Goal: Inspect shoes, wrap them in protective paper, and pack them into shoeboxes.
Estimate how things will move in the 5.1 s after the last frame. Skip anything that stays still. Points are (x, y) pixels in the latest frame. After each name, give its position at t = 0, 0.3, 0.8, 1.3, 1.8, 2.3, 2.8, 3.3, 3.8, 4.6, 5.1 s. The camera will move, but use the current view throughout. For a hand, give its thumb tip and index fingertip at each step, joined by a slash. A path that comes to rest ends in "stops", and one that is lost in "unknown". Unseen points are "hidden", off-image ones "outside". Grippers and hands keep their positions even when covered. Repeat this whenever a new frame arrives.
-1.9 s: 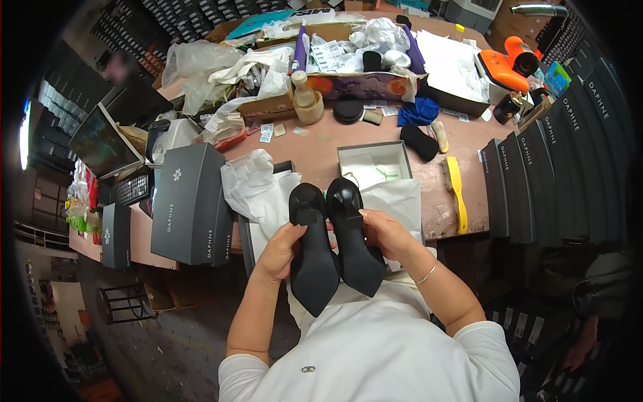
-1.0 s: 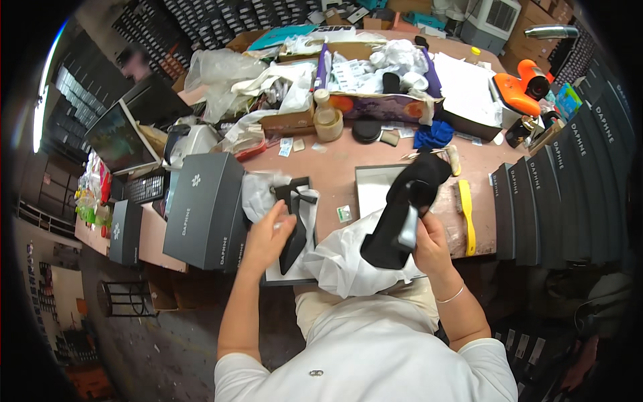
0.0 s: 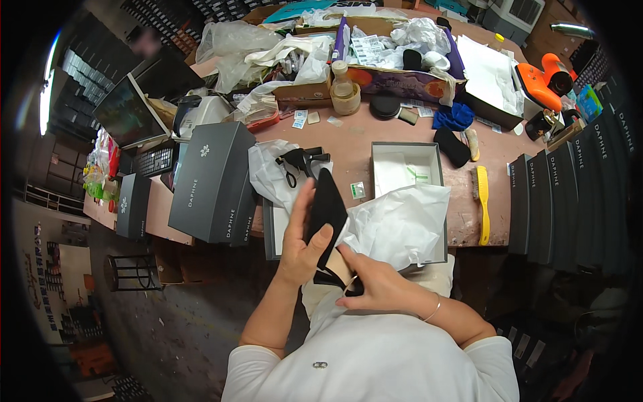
black high-heeled shoe: (330, 231) (436, 218) (458, 215) (372, 228) (341, 201) (347, 210) (367, 180) (356, 163) (354, 173) (272, 158) (492, 234)
white translucent shoe bag: (398, 227) (384, 235) (314, 150) (319, 173) (327, 177) (339, 202) (365, 201) (359, 193) (358, 196) (273, 167) (495, 233)
white paper divider sheet: (402, 178) (402, 178) (402, 178) (402, 178) (402, 178) (402, 178) (402, 178) (402, 178) (402, 178) (402, 178) (415, 206)
left hand: (326, 230)/(307, 181) (351, 235)/(357, 214) (373, 158)/(371, 159) (311, 194)/(310, 187) (370, 259)/(380, 250) (372, 274)/(385, 267) (369, 292)/(384, 286) (361, 298)/(364, 272) (302, 205)/(308, 193) (293, 204)/(284, 184) (392, 232)/(415, 219)
right hand: (349, 304)/(348, 238) (455, 267)/(420, 230) (493, 239)/(435, 221) (389, 216)/(366, 231) (350, 212)/(341, 202) (356, 206)/(346, 197) (368, 206)/(365, 188) (361, 204)/(355, 190) (369, 214)/(361, 199) (353, 264)/(341, 245) (500, 244)/(492, 223)

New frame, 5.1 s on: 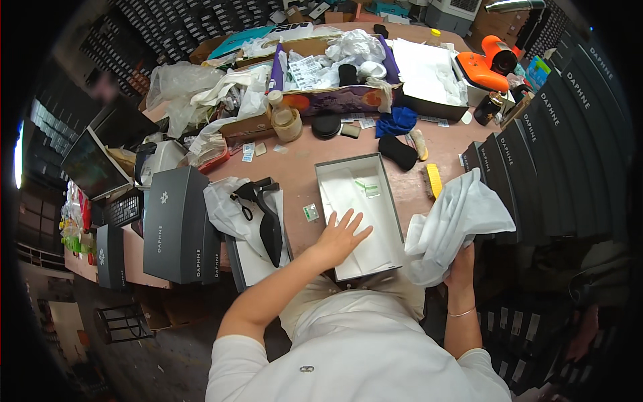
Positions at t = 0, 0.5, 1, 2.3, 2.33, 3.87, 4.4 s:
black high-heeled shoe: (447, 229) (365, 211) hidden hidden hidden hidden hidden
black high-heeled shoe: (267, 219) (267, 219) (267, 219) (352, 217) (354, 216) (331, 205) (326, 185)
white translucent shoe bag: (452, 227) (364, 211) (346, 244) (339, 232) stops
white translucent shoe bag: (235, 211) (235, 211) (235, 211) (252, 224) (250, 222) (324, 209) (330, 203)
white paper divider sheet: (360, 219) (333, 146) (346, 205) hidden hidden hidden hidden
left hand: (351, 246)/(371, 230) (327, 156)/(334, 147) (334, 223)/(328, 206) (217, 184)/(216, 178) (215, 180)/(216, 177) (337, 280)/(346, 270) (322, 276)/(325, 269)
right hand: (456, 237)/(445, 218) (368, 237)/(373, 227) (358, 249)/(366, 231) (374, 270)/(358, 220) (374, 270)/(359, 216) (319, 228)/(316, 209) (332, 218)/(325, 211)

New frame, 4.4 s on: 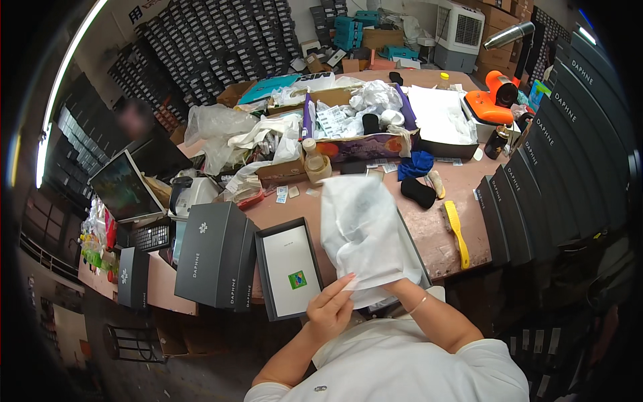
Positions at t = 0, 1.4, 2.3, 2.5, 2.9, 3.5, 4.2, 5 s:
black high-heeled shoe: (357, 223) (347, 247) (311, 232) (274, 248) (372, 225) hidden hidden hidden
white translucent shoe bag: (364, 236) (349, 239) (317, 251) (281, 253) (379, 237) (378, 255) (352, 228) hidden
gray shoebox base: (407, 251) (407, 251) (407, 251) (407, 251) (407, 251) (407, 251) (407, 251) (405, 200)
gray DAPHNE shoebox lid: (289, 268) (289, 268) (289, 268) (289, 268) (289, 268) (290, 267) (400, 234) (402, 189)
left hand: (356, 299)/(360, 292) (360, 293)/(357, 274) (312, 284)/(321, 270) (280, 282)/(285, 268) (347, 230)/(332, 214) (326, 280)/(313, 268) (368, 275)/(353, 254) (344, 219)/(365, 208)
right hand: (364, 251)/(357, 246) (356, 274)/(358, 239) (326, 295)/(321, 278) (353, 316)/(339, 296) (395, 284)/(396, 245) (398, 266)/(394, 240) (428, 240)/(425, 232) (413, 243)/(422, 191)

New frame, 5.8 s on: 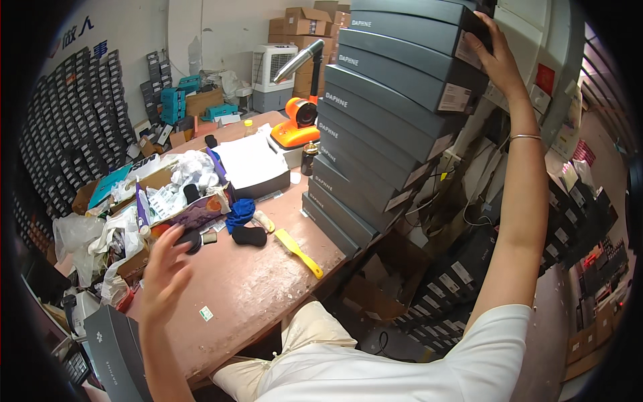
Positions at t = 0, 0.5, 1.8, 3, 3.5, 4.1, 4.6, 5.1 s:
gray shoebox base: hidden (130, 362) (221, 293) stops
gray DAPHNE shoebox lid: (109, 357) (121, 358) (173, 327) stops
black high-heeled shoe: hidden hidden hidden (241, 268) (197, 311) (209, 295) (215, 289) (225, 336)
white translucent shoe bag: hidden hidden (243, 286) (237, 267) (199, 312) (221, 326) (169, 324) (172, 327)
white tissue paper wad: hidden hidden hidden hidden hidden hidden (201, 285) (216, 324)
left hand: (186, 272)/(173, 231) (117, 376)/(121, 380) (229, 315)/(212, 287) (247, 308)/(243, 290) (203, 335)/(218, 322) (188, 336)/(198, 343) (195, 331)/(193, 322) (196, 334)/(217, 322)
right hand: (474, 38)/(480, 18) (235, 304)/(215, 281) (245, 294)/(228, 273) (240, 264)/(233, 239) (220, 311)/(222, 308) (219, 289)/(209, 274) (235, 308)/(234, 282) (229, 319)/(209, 309)

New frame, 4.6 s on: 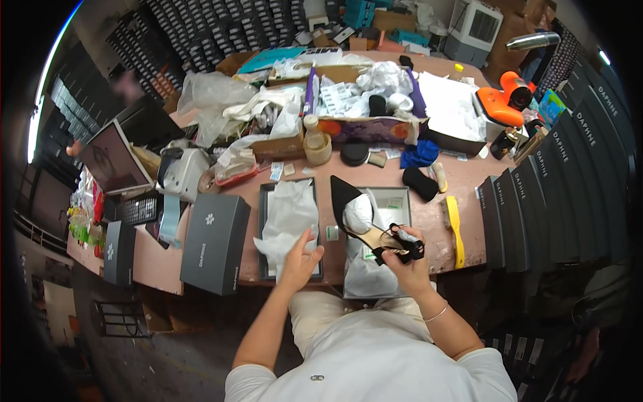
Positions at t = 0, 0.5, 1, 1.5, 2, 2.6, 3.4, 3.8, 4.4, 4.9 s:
black high-heeled shoe: (372, 226) (344, 271) (346, 269) (349, 264) (353, 268) (344, 259) (340, 283) (351, 288) (359, 285) (349, 261)
white tissue paper wad: (359, 213) (347, 262) (393, 223) stops
white oval toe insert: hidden (332, 254) (339, 252) (338, 249) (343, 252) (382, 216) (382, 216) (382, 216) (381, 211) (352, 250)
left hand: (315, 250)/(315, 236) (315, 254)/(344, 253) (316, 255)/(344, 255) (318, 254)/(347, 252) (325, 255)/(354, 254) (314, 262)/(340, 253) (321, 252)/(321, 238) (329, 255)/(338, 242) (329, 277)/(361, 275) (311, 248)/(344, 242)
right hand: (379, 258)/(397, 231) (364, 262)/(353, 244) (354, 264)/(356, 263) (352, 259)/(351, 254) (353, 260)/(356, 259) (320, 266)/(332, 251) (308, 291)/(318, 280) (325, 313)/(335, 292) (382, 223)/(378, 216) (362, 279)/(355, 270)

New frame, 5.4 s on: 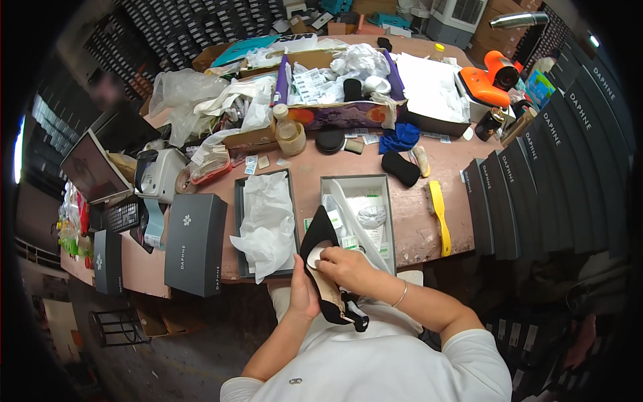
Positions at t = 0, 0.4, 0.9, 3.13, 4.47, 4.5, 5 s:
black high-heeled shoe: (327, 266) (317, 263) (324, 262) (268, 216) stops
black high-heeled shoe: hidden hidden hidden (304, 257) (383, 216) (370, 221) (307, 255)
white translucent shoe bag: (355, 264) (355, 264) hidden (310, 259) (357, 254) stops
white tissue paper wad: (371, 214) (373, 206) (315, 249) (271, 203) stops
white tissue paper wad: hidden hidden hidden hidden (376, 202) (362, 208) (327, 242)
left hand: (296, 253)/(327, 247) (309, 257)/(327, 255) (307, 255)/(333, 257) (275, 258)/(286, 234) (344, 266)/(349, 255) (328, 249)/(347, 241) (280, 247)/(317, 242)
right hand: (327, 270)/(324, 264) (371, 211)/(367, 203) (324, 257)/(322, 244) (340, 221)/(333, 205) (408, 261)/(417, 242) (391, 274)/(399, 252) (338, 247)/(338, 232)

